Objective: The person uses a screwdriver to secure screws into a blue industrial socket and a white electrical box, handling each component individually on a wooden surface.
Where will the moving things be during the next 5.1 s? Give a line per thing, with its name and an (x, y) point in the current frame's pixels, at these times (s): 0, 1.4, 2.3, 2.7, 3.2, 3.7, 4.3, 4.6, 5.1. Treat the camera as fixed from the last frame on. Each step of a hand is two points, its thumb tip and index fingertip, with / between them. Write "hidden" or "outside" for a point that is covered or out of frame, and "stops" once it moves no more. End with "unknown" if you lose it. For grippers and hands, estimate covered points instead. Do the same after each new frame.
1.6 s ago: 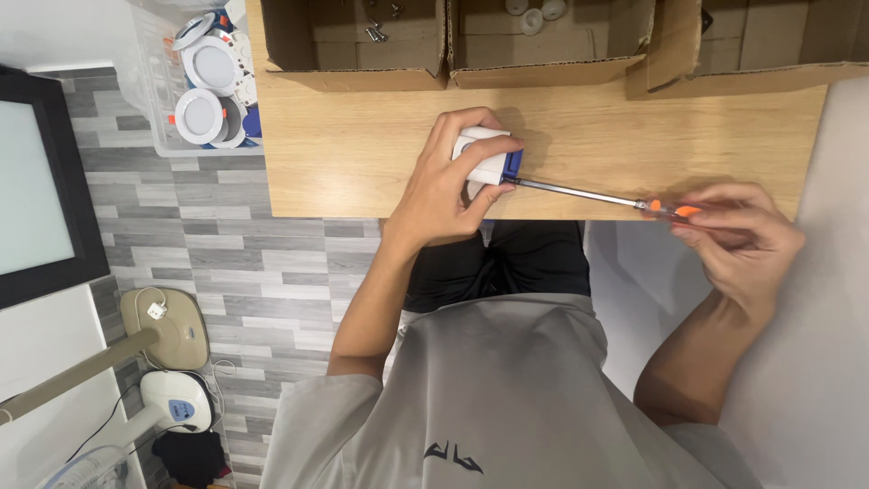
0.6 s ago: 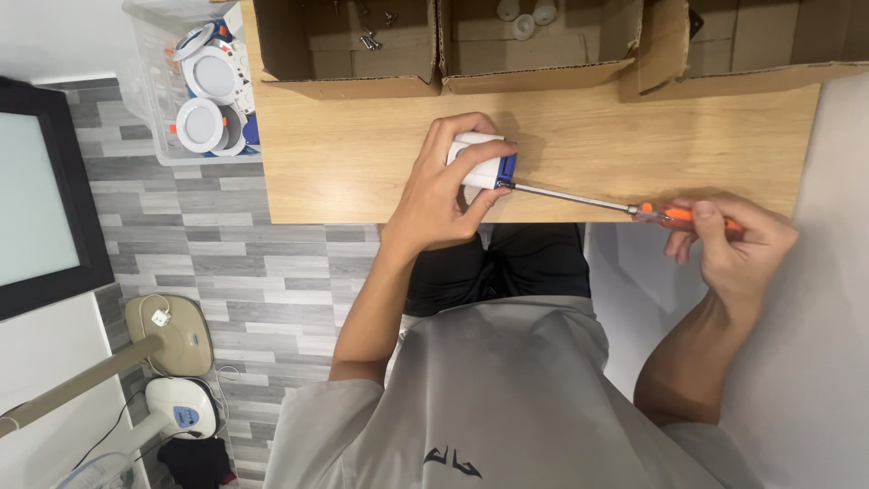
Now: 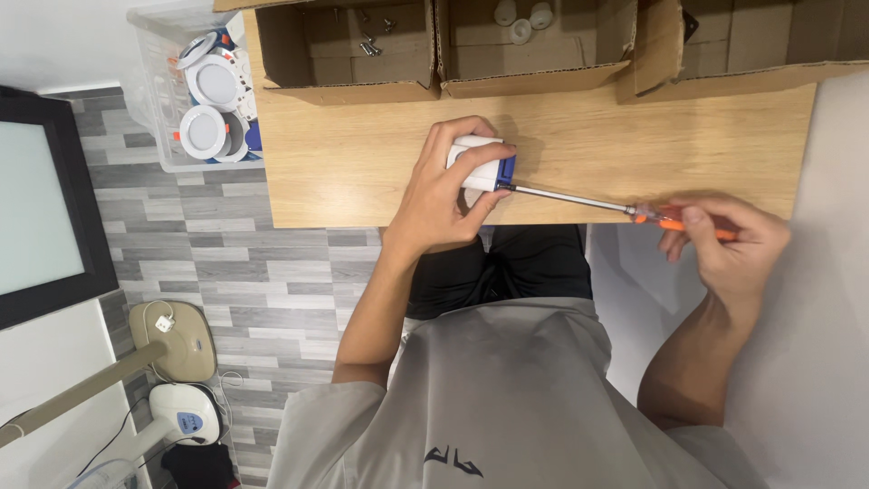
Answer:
orange-handled screwdriver: (627, 209) (633, 211) (632, 212) (633, 210) (634, 211) (639, 211) (663, 209) (672, 205) (665, 193)
left hand: (508, 186)/(508, 150) (508, 186)/(508, 149) (500, 184)/(508, 147) (494, 187)/(509, 149) (494, 186)/(510, 148) (504, 181)/(510, 148) (462, 141)/(462, 134) (385, 51)/(360, 63) (515, 192)/(496, 138)
right hand: (687, 202)/(672, 203) (676, 222)/(690, 212) (687, 225)/(690, 201) (680, 216)/(704, 202) (685, 219)/(692, 209) (682, 233)/(700, 230) (711, 237)/(733, 235) (739, 236)/(750, 230) (732, 223)/(754, 207)

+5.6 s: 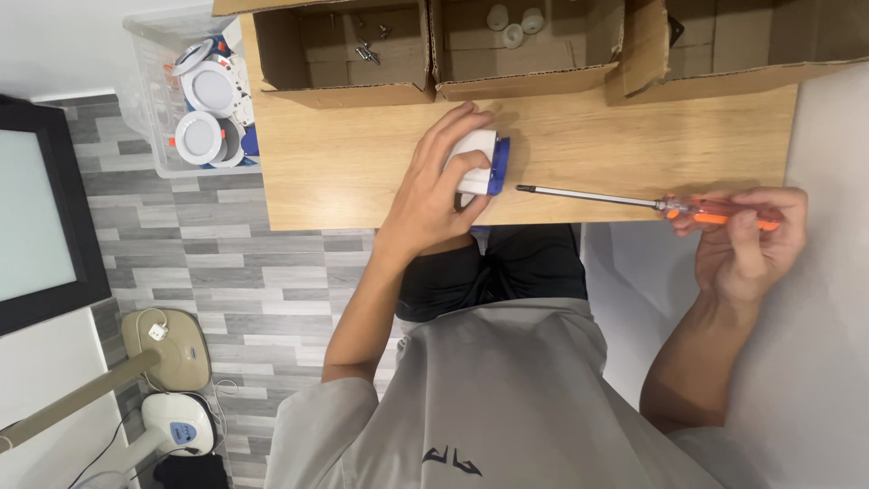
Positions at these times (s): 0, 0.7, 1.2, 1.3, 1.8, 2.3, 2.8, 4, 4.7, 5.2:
orange-handled screwdriver: (650, 204) (628, 195) (623, 200) stops
left hand: (494, 181)/(486, 167) (504, 191)/(492, 162) (508, 195)/(506, 154) (508, 195)/(506, 154) (507, 194)/(505, 153) (507, 193)/(504, 153) (508, 193)/(506, 152) (508, 192)/(505, 152) (508, 193)/(503, 152) (489, 183)/(504, 151)
right hand: (742, 209)/(745, 203) (709, 197)/(713, 193) (676, 217)/(690, 200) (669, 221)/(690, 206) (668, 212)/(674, 203) (678, 195)/(672, 205) (691, 208)/(673, 191) (678, 220)/(700, 203) (672, 228)/(692, 209) (667, 218)/(686, 200)

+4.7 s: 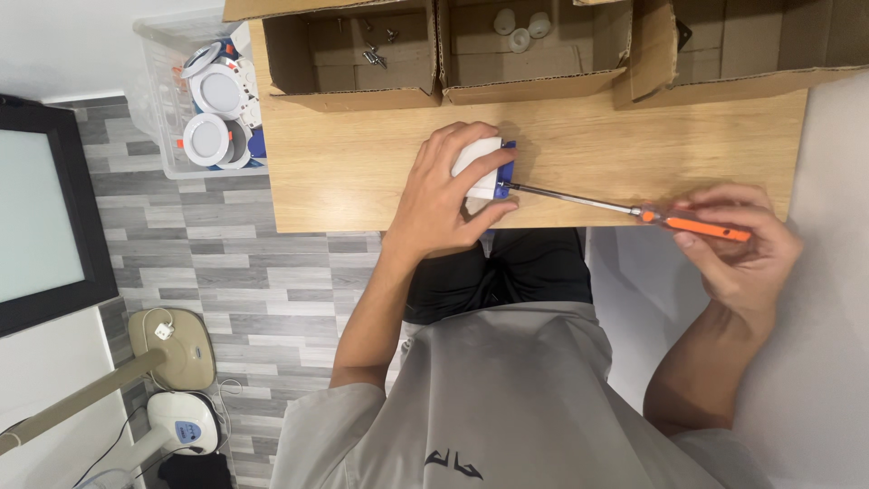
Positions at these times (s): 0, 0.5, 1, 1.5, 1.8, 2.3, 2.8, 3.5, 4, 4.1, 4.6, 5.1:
orange-handled screwdriver: (631, 211) (631, 210) (631, 209) (633, 206) (639, 210) (657, 207) (683, 196) (660, 204) (652, 216) (649, 219) (643, 220) (642, 223)
white and blue industrial socket: (482, 168) (482, 169) (484, 168) (483, 167) (485, 168) (484, 170) (484, 170) (487, 171) (488, 186) stops
left hand: (514, 196)/(510, 156) (496, 186)/(511, 155) (496, 184)/(511, 155) (497, 182)/(512, 155) (508, 180)/(513, 155) (500, 168)/(499, 159) (411, 91)/(400, 92) (524, 195)/(505, 146) (528, 216)/(504, 199) (521, 208)/(507, 188) (519, 208)/(514, 185) (513, 205)/(522, 185)
right hand: (680, 233)/(699, 213) (674, 222)/(694, 205) (689, 208)/(682, 204) (669, 226)/(687, 221) (675, 233)/(699, 226) (712, 233)/(736, 218) (735, 231)/(760, 217) (746, 219)/(750, 210) (739, 231)/(739, 219) (735, 233)/(737, 221) (724, 233)/(726, 220) (724, 231)/(716, 220)

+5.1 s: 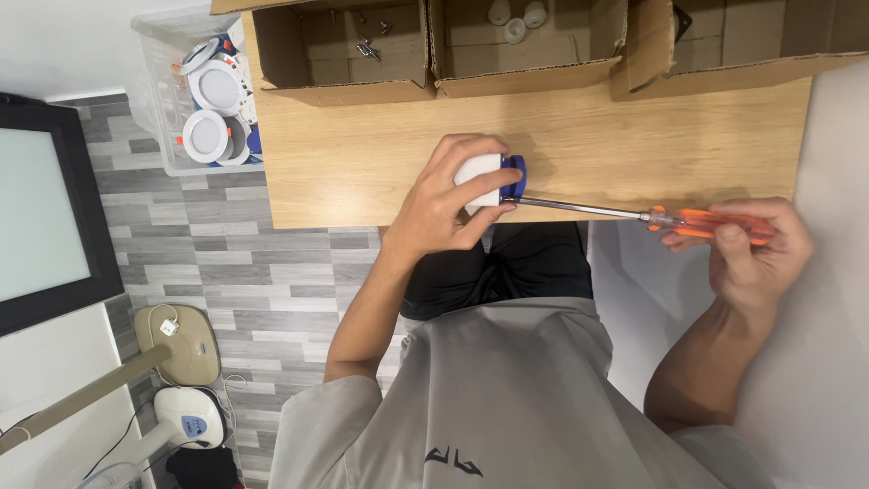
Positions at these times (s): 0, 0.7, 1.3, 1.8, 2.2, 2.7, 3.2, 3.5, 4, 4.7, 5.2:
right hand: (725, 223)/(718, 213) (691, 241)/(706, 219) (689, 232)/(706, 218) (700, 213)/(706, 197) (717, 211)/(696, 200) (694, 236)/(717, 208) (694, 216)/(708, 206) (717, 201)/(692, 202) (691, 227)/(710, 206) (693, 217)/(702, 202) (691, 226)/(706, 213)

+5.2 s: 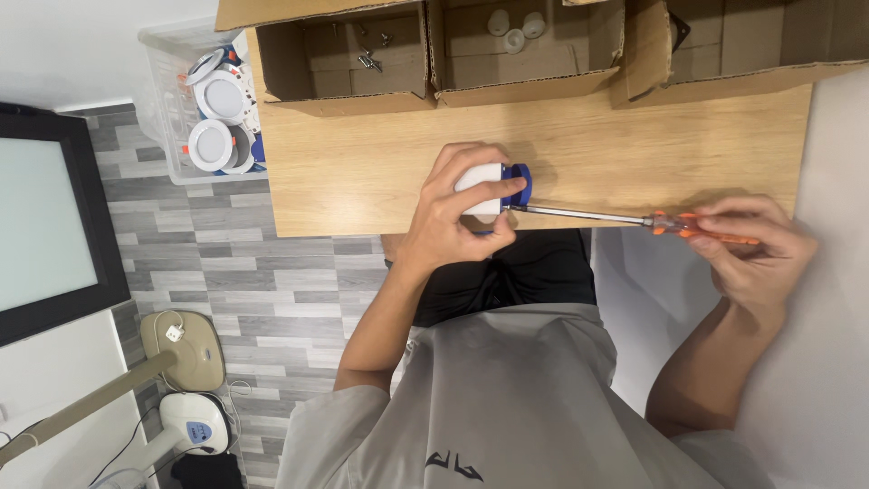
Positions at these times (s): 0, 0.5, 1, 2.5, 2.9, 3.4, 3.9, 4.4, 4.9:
orange-handled screwdriver: (642, 220) (642, 224) (650, 221) (676, 206) (680, 203) (662, 213) (653, 224) stops
left hand: (505, 203)/(522, 187) (506, 204)/(521, 187) (512, 202)/(521, 188) (508, 200)/(493, 161) (521, 205)/(505, 167) (522, 213)/(504, 189) (509, 214)/(512, 195) (504, 211)/(520, 195) (506, 208)/(524, 193)
right hand: (691, 233)/(706, 219) (720, 216)/(697, 218) (706, 235)/(716, 227) (732, 242)/(753, 228) (752, 244)/(765, 223) (745, 241)/(749, 219) (734, 238)/(737, 222) (730, 228)/(731, 219) (732, 217)/(722, 218)

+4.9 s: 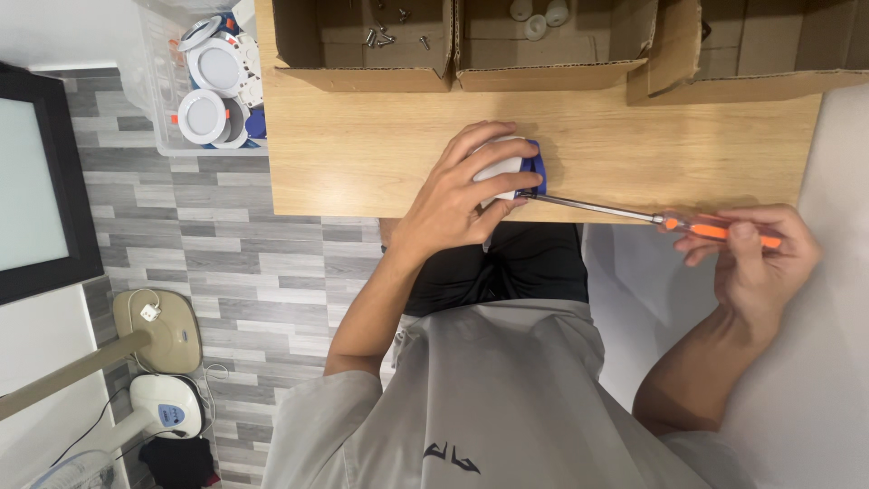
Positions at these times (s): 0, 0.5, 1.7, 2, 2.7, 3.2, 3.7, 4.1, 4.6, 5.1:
orange-handled screwdriver: (654, 219) (650, 216) (646, 218) (647, 218) (648, 220) (654, 216) (656, 214) (653, 217) (669, 222) (691, 196)
left hand: (521, 194)/(540, 180) (520, 194)/(538, 180) (520, 191)/(538, 182) (520, 190)/(538, 183) (520, 191)/(537, 183) (517, 194)/(536, 184) (515, 191)/(535, 183) (517, 190)/(536, 183) (531, 189)/(535, 183) (484, 132)/(483, 121)
right hand: (738, 218)/(726, 219) (700, 238)/(718, 219) (706, 219)/(710, 216) (697, 241)/(716, 217) (724, 234)/(714, 212) (709, 243)/(725, 216) (711, 233)/(750, 206) (718, 217)/(719, 212) (749, 251)/(758, 235) (767, 234)/(780, 222)

